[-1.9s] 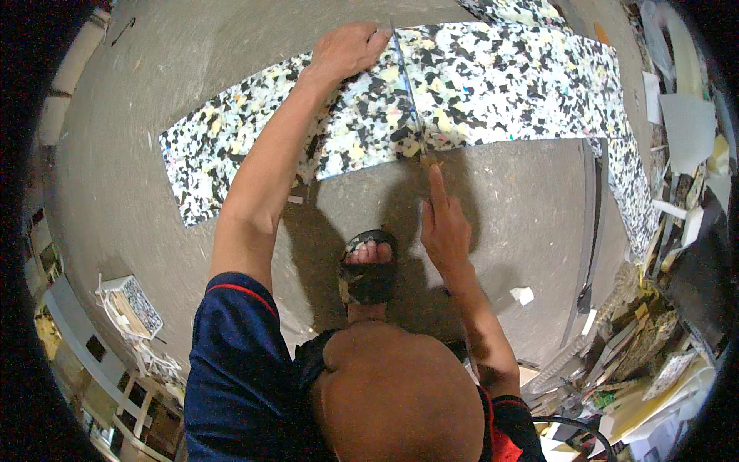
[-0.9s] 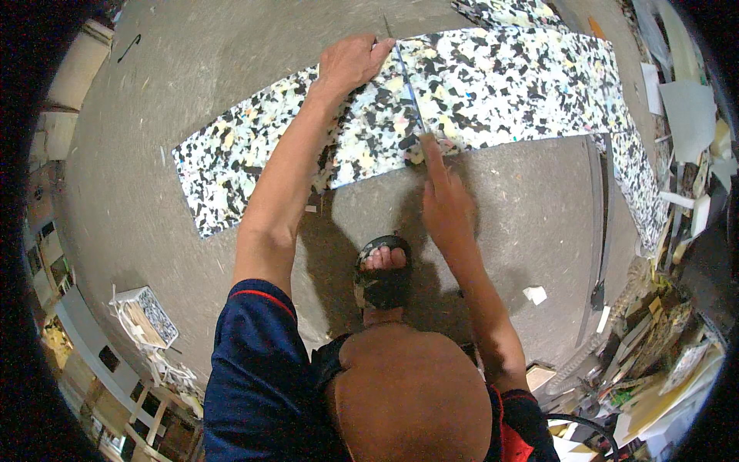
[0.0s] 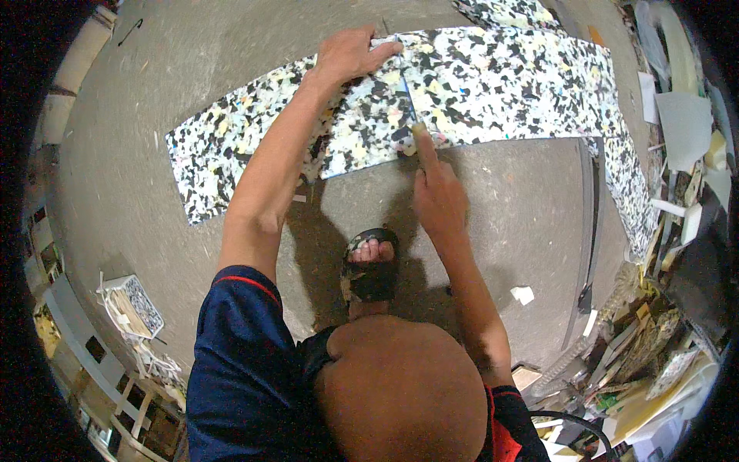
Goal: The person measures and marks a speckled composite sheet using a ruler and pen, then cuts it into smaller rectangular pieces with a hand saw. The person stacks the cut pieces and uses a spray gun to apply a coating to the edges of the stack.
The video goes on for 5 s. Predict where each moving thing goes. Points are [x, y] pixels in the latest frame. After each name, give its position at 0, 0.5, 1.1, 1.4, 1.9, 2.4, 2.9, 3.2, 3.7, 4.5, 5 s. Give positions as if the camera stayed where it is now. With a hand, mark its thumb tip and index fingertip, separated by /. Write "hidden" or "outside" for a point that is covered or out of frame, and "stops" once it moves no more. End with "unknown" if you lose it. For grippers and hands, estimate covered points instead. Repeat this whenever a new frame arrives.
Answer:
long knife with wooden handle: [417, 125] [425, 144] [429, 156] [433, 182] [457, 207] [500, 206] [500, 206] [500, 206] [500, 206] [500, 206] [440, 202]
large rectangular speckled foam piece: [508, 85] [508, 85] [508, 85] [508, 85] [508, 85] [592, 91] [561, 372] [523, 401] [499, 388] stops
stepped speckled foam offcut: [333, 127] [329, 122] [324, 116] [312, 104] [284, 96] [316, 101] [309, 119] [384, 125] [324, 113] [307, 181] [301, 186]
blue pen: hidden hidden hidden [501, 257] [501, 257] [501, 257] [501, 257] [501, 257] [501, 257] [501, 257] [499, 239]
left hand: [399, 47]/[368, 43] [393, 40]/[363, 35] [385, 30]/[356, 28] [373, 16]/[343, 18] outside/[291, 2] [324, 64]/[326, 39] [320, 65]/[316, 42] [412, 44]/[384, 19] [354, 46]/[327, 33] [325, 125]/[308, 109] [298, 144]/[280, 123]
right hand: [424, 179]/[428, 137] [425, 203]/[430, 163] [419, 212]/[424, 175] [419, 241]/[422, 205] [438, 237]/[460, 214] [570, 69]/[578, 82] [555, 410]/[556, 405] [522, 415]/[524, 417] [525, 224]/[544, 220] [603, 235]/[611, 235] [434, 274]/[446, 250]

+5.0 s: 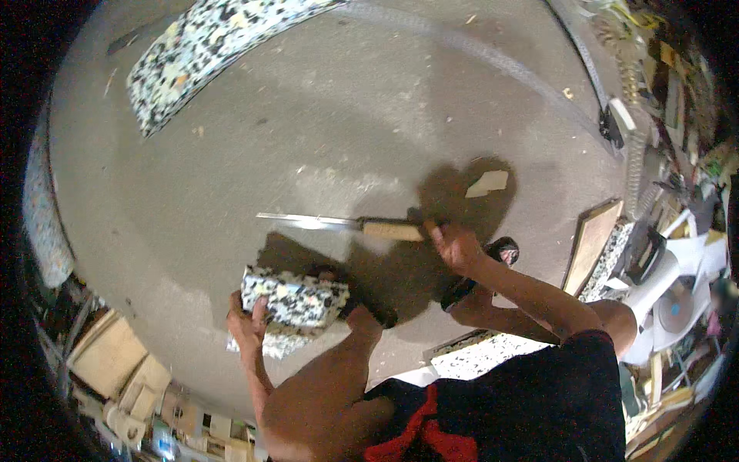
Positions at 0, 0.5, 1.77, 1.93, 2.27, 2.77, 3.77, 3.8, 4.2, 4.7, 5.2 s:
long knife with wooden handle: [363, 228] [356, 198] [674, 252] [670, 242] [660, 200] hidden hidden hidden hidden hidden hidden
large rectangular speckled foam piece: [610, 256] [610, 256] [610, 256] [610, 256] [610, 256] [610, 256] [618, 261] [619, 262] [606, 245] [610, 243] [611, 240]
stepped speckled foam offcut: [291, 306] [294, 321] [461, 423] [503, 434] [567, 445] hidden hidden hidden hidden hidden hidden
blue pen: [423, 212] [420, 188] hidden hidden [656, 228] [657, 196] hidden hidden hidden hidden hidden
left hand: [263, 298]/[248, 293] [271, 344]/[254, 333] [441, 448]/[415, 447] [485, 454]/[469, 458] [554, 437]/[541, 440] [600, 332]/[592, 333] [597, 290]/[585, 288] [598, 290]/[586, 288] [594, 273]/[585, 268] stops
right hand: [443, 243]/[431, 220] [412, 200]/[416, 183] [644, 271]/[647, 270] [645, 254]/[647, 252] [642, 230]/[646, 228] [659, 193]/[659, 184] [660, 170]/[659, 143] [666, 171]/[662, 146] [654, 151]/[650, 143] [653, 146]/[647, 137] [648, 139]/[642, 123]

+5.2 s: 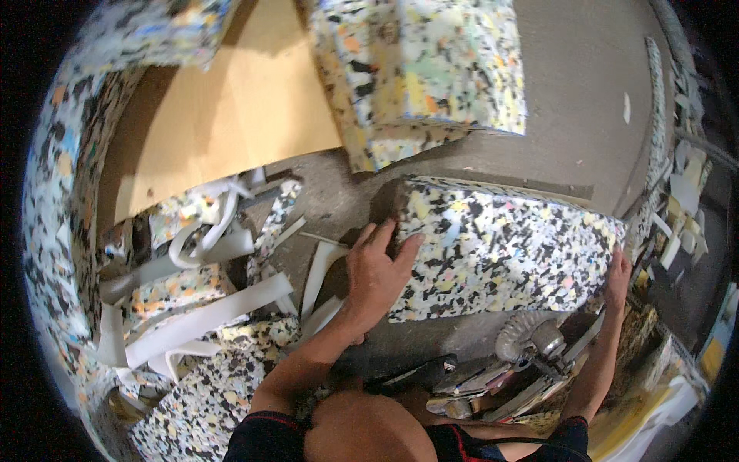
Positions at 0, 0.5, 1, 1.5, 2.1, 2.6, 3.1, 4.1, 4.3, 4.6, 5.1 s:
large rectangular speckled foam piece: [508, 252] [490, 233] [483, 232] [509, 250] [517, 239] [558, 259] [536, 260] [548, 264] [547, 263] [538, 261] [544, 265]
narrow plywood board: hidden hidden hidden [452, 203] [466, 201] [478, 160] [515, 281] [522, 288] [528, 279] [536, 266] [548, 244]
left hand: [414, 239]/[392, 222] [387, 214]/[361, 203] [364, 204]/[348, 196] [331, 206]/[287, 165] [460, 227]/[446, 190] [520, 214]/[524, 188] [542, 193]/[526, 174] [547, 196]/[547, 183] [547, 197]/[546, 184] [553, 196]/[549, 181] [544, 234]/[561, 227]
right hand: [615, 250]/[607, 251] [585, 219]/[577, 224] [575, 224]/[567, 226] [528, 293]/[533, 282] [519, 270]/[520, 264] [516, 241]/[532, 241] [526, 228]/[547, 232] [535, 235]/[549, 236] [534, 232]/[546, 232] [535, 226]/[546, 225] [486, 275]/[473, 282]

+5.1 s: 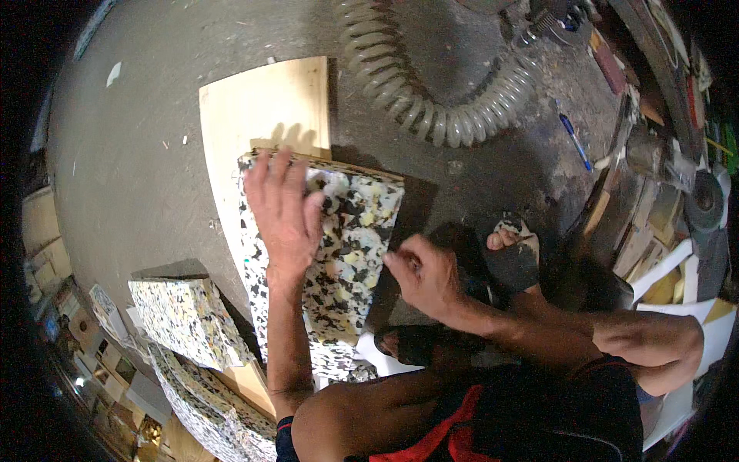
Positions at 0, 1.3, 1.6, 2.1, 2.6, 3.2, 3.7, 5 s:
large rectangular speckled foam piece: [323, 254] [340, 269] [365, 273] [361, 279] [334, 269] [335, 415] stops
narrow plywood board: [329, 165] hidden [302, 261] hidden hidden [331, 409] [334, 402] [328, 405]
left hand: [317, 184]/[298, 156] [407, 179]/[387, 162] [305, 315]/[285, 319] [334, 346]/[355, 332] [341, 339]/[342, 320] [382, 396]/[344, 406] [402, 393]/[348, 404] [399, 386]/[354, 409]
right hand: [381, 259]/[400, 256] [425, 195]/[431, 175] [448, 170]/[453, 148] [414, 166]/[405, 110] [349, 248]/[321, 210] [393, 406]/[343, 406] [391, 401]/[356, 413] [393, 392]/[364, 406]

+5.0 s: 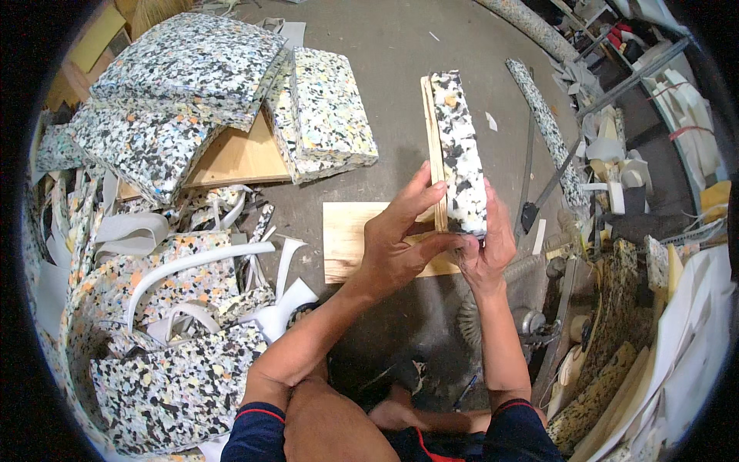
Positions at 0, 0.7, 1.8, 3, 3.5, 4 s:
large rectangular speckled foam piece: [460, 150] [477, 165] [396, 163] [383, 213] [393, 213] [399, 208]
narrow plywood board: [435, 152] [453, 161] [346, 134] [381, 228] [387, 225] [392, 225]
left hand: [451, 243]/[440, 182] [470, 260]/[478, 214] [356, 172]/[370, 164] [354, 197]/[346, 177] [360, 196]/[353, 184] [416, 206]/[404, 195]
right hand: [457, 232]/[484, 188] [474, 154]/[462, 115] [439, 167]/[434, 149] [370, 202]/[376, 209] [370, 207]/[380, 202] [440, 209]/[443, 209]

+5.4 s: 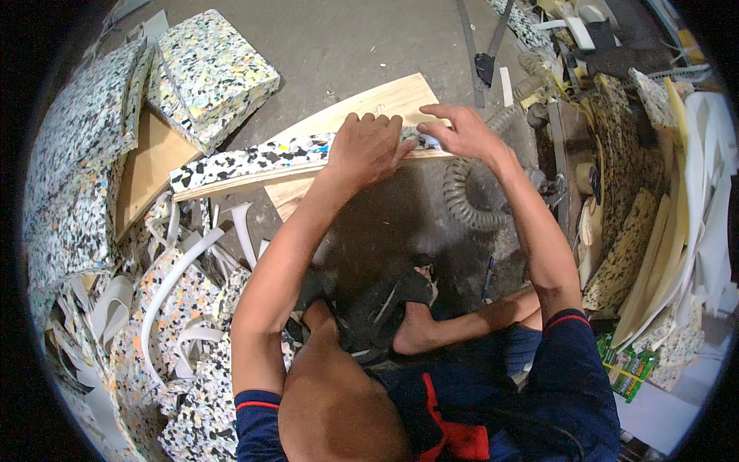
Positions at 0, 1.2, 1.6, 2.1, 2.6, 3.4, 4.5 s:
large rectangular speckled foam piece: [312, 152] [312, 197] [341, 168] [349, 166] stops
narrow plywood board: [309, 172] [310, 225] hidden hidden hidden hidden hidden
left hand: [407, 145]/[387, 130] [294, 228]/[289, 190] [350, 254]/[330, 219] [329, 219]/[301, 194] [320, 215]/[292, 188] [306, 170]/[295, 141] [289, 195]/[253, 186]
right hand: [420, 135]/[425, 114] [430, 203]/[411, 172] [437, 192]/[423, 159] [301, 168]/[309, 129] [378, 99]/[401, 76] [315, 170]/[304, 142] [347, 162]/[361, 119]

